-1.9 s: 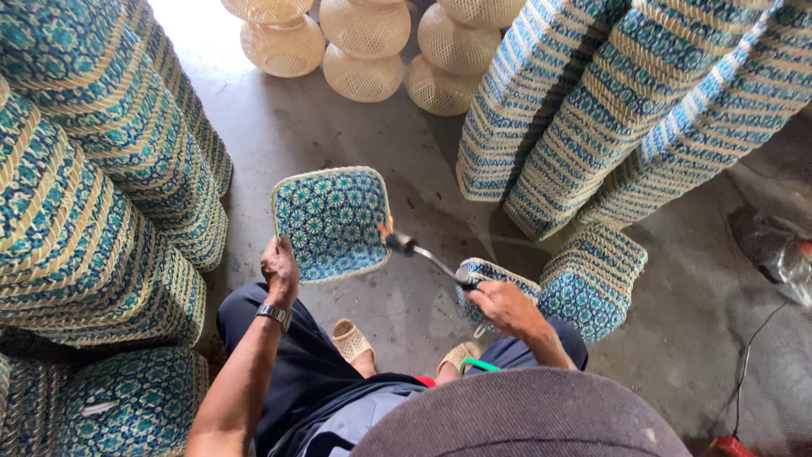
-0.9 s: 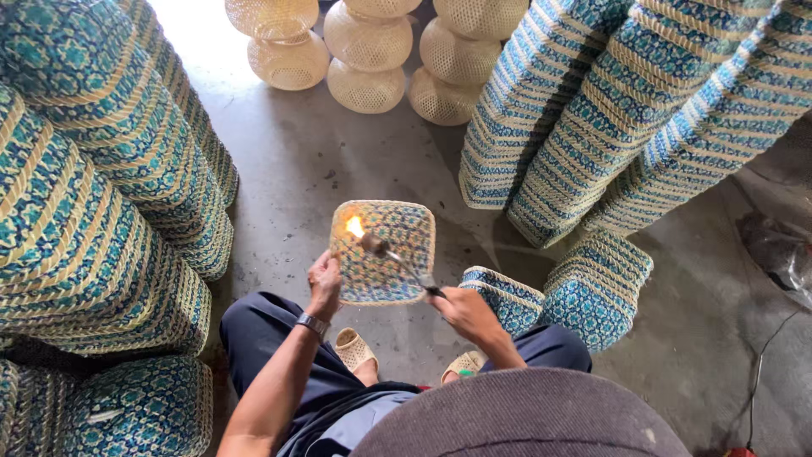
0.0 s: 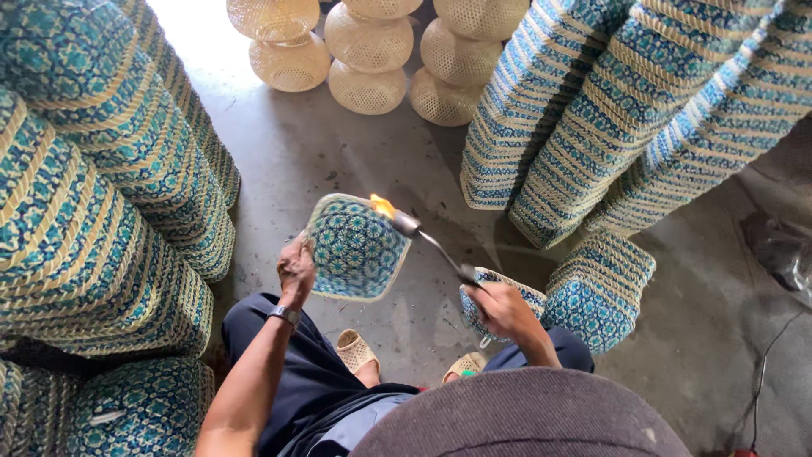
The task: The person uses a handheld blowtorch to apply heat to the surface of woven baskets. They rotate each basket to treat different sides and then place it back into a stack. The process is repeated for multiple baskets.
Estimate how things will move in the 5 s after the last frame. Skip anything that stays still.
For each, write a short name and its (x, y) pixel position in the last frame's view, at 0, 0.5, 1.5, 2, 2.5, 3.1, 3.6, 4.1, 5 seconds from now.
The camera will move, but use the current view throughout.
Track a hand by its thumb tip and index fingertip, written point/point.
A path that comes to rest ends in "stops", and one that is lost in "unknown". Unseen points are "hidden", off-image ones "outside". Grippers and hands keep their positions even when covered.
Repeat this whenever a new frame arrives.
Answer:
handheld gas blowtorch: (440, 251) (489, 231) (465, 240) (455, 258) (446, 249) (488, 224) (461, 236) (453, 245) (471, 229)
blue patterned woven basket: (358, 248) (377, 245) (381, 269) (335, 234) (305, 217) (99, 384) (96, 435) (124, 421) (149, 372)
left hand: (309, 242)/(307, 234) (342, 281)/(352, 283) (333, 278)/(344, 277) (282, 260)/(289, 251) (280, 258)/(286, 242) outside/(92, 442) outside outside (178, 380)/(122, 385)
right hand: (469, 294)/(470, 303) (474, 278)/(479, 287) (482, 281)/(484, 298) (486, 295)/(493, 316) (480, 294)/(476, 308) (502, 269)/(500, 281) (482, 279)/(486, 295) (475, 283)/(485, 308) (483, 272)/(482, 283)

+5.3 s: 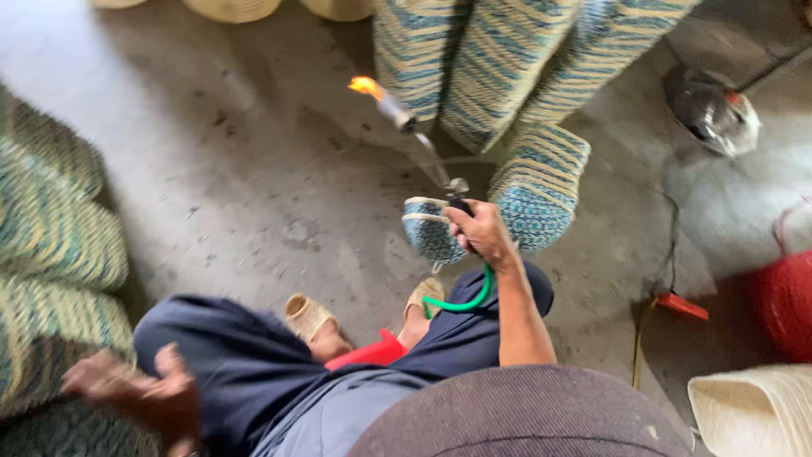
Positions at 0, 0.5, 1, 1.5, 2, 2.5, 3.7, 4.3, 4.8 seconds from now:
handheld gas blowtorch: (433, 157) (420, 149) (431, 158) (398, 182) (378, 204) (400, 231) (364, 240) (373, 236) (390, 227)
blue patterned woven basket: (434, 235) (434, 235) (440, 231) (348, 265) (346, 261) (349, 266) (227, 253) (216, 253) (202, 244)
blue patterned woven basket: hidden hidden hidden (331, 264) (320, 275) (318, 276) (371, 262) stops
left hand: (172, 353)/(122, 349) (428, 245)/(426, 220) (421, 256)/(413, 246) (352, 257)/(354, 273) (344, 258)/(358, 273) (351, 267)/(356, 283) (157, 239)/(163, 263) (110, 246)/(130, 249) (89, 256)/(98, 259)
right hand: (447, 209)/(450, 223) (434, 196)/(434, 201) (440, 201)/(444, 210) (405, 230)/(425, 227) (358, 263)/(399, 246) (381, 262)/(411, 257) (422, 274)/(428, 279) (438, 271)/(448, 271) (447, 261)/(459, 270)

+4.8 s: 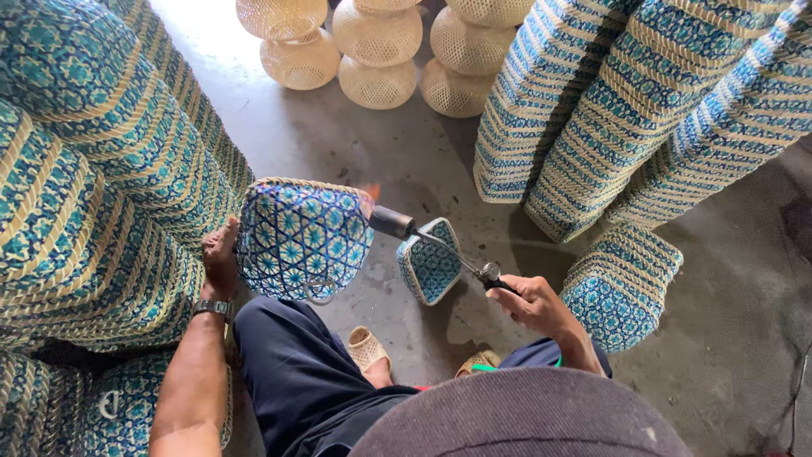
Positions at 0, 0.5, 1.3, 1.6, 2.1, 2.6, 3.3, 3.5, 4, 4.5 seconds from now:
handheld gas blowtorch: (449, 253) (449, 249) (442, 264) (421, 274) (439, 266) (441, 261) (440, 257) (427, 262) (439, 263) (437, 252)
blue patterned woven basket: (304, 240) (302, 230) (296, 213) (306, 211) (306, 211) (307, 224) (316, 251) (320, 248) (334, 242) (333, 238)
left hand: (235, 226)/(239, 230) (232, 237)/(250, 228) (255, 247)/(269, 230) (266, 244)/(286, 223) (251, 237)/(270, 235) (238, 222)/(247, 246) (272, 228)/(272, 247) (279, 232)/(279, 249) (285, 246)/(294, 254) (290, 252)/(304, 241)
right hand: (491, 291)/(500, 304) (490, 290)/(503, 305) (482, 301)/(488, 312) (464, 309)/(467, 316) (482, 302)/(484, 313) (483, 299)/(493, 315) (474, 294)/(481, 308) (472, 297)/(480, 310) (473, 299)/(481, 312) (474, 291)/(481, 303)

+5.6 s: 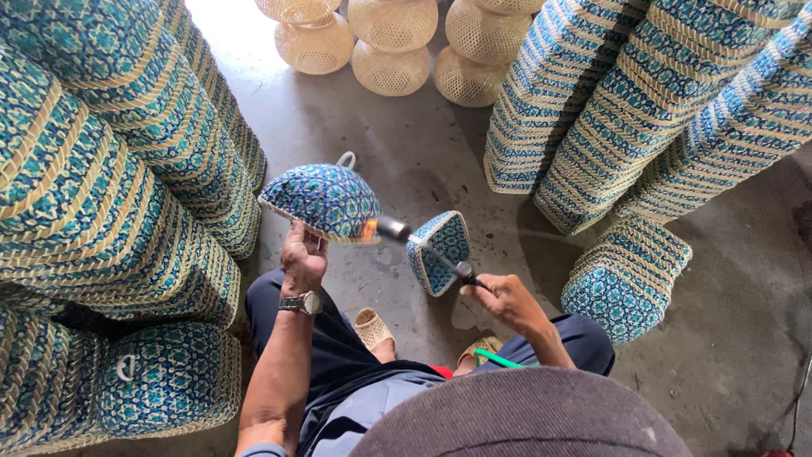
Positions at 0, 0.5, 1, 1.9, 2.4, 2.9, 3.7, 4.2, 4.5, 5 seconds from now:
handheld gas blowtorch: (438, 254) (425, 240) (465, 246) (460, 246) (460, 242) (467, 223) (520, 164) (464, 213) (399, 215) (495, 202)
blue patterned woven basket: (321, 203) (332, 211) (332, 196) (343, 206) (319, 170) (345, 188) (346, 204) (354, 206) (380, 217) (372, 223)
left hand: (297, 225)/(301, 217) (300, 233)/(305, 220) (277, 219)/(289, 207) (312, 217)/(308, 205) (319, 236)/(328, 225) (335, 261)/(342, 248) (338, 271)/(341, 265) (341, 276)/(349, 265) (366, 280)/(374, 269) (383, 287)/(389, 271)
right hand: (468, 293)/(470, 297) (465, 280)/(472, 293) (504, 290)/(508, 305) (503, 284)/(513, 303) (496, 282)/(506, 298) (496, 262)/(512, 279) (538, 217)/(537, 230) (489, 248)/(498, 256) (437, 251)/(441, 256) (472, 261)/(475, 274)

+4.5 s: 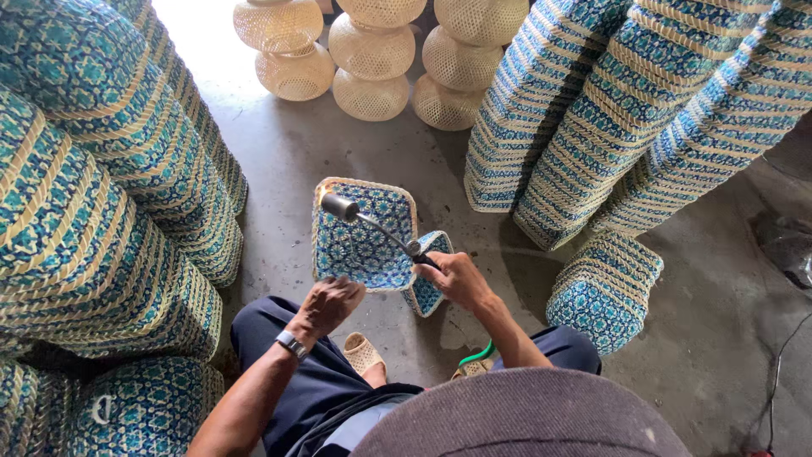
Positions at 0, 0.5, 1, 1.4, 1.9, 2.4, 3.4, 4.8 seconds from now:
handheld gas blowtorch: (384, 232) (476, 219) (472, 207) (457, 208) (460, 216) (388, 293) (398, 265) (417, 239)
blue patterned woven basket: (365, 235) (357, 240) (390, 275) (416, 312) (400, 290) (364, 260) (327, 239) (339, 244)
left hand: (352, 297)/(360, 286) (369, 304)/(375, 288) (404, 318)/(396, 290) (354, 292)/(354, 275) (351, 305)/(356, 298) (334, 303)/(333, 293) (322, 294)/(311, 284) (325, 297)/(319, 284)
right hand: (422, 267)/(426, 272) (456, 276)/(460, 288) (457, 257)/(462, 265) (460, 259)/(470, 265) (475, 264)/(473, 279) (423, 317)/(437, 322) (431, 302)/(433, 305) (445, 281)/(450, 285)

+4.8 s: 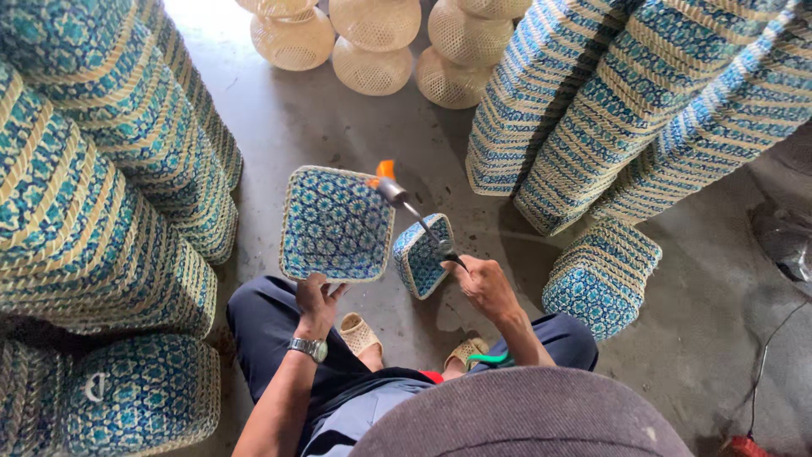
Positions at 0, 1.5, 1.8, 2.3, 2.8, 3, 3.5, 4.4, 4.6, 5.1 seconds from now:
handheld gas blowtorch: (421, 223) (436, 216) (423, 212) (422, 241) (405, 250) (412, 263) (411, 240) (446, 266) (455, 235) (471, 263)
blue patterned woven basket: (337, 225) (349, 216) (361, 223) (377, 220) (371, 215) (359, 206) (369, 232) (327, 205) (333, 211) (310, 206)
left hand: (323, 279)/(317, 265) (312, 248)/(315, 238) (324, 252)/(329, 244) (334, 243)/(341, 241) (331, 244)/(335, 235) (321, 241)/(321, 228) (328, 251)/(331, 248) (283, 230)/(288, 229) (286, 235)/(290, 236) (248, 200)/(254, 207)
right hand: (448, 266)/(453, 270) (464, 256)/(473, 283) (447, 254)/(455, 279) (441, 274)/(448, 281) (442, 284)/(451, 294) (443, 290)/(457, 297) (444, 276)/(446, 280) (481, 298)/(493, 324) (489, 279)/(495, 306) (510, 298)/(509, 320)

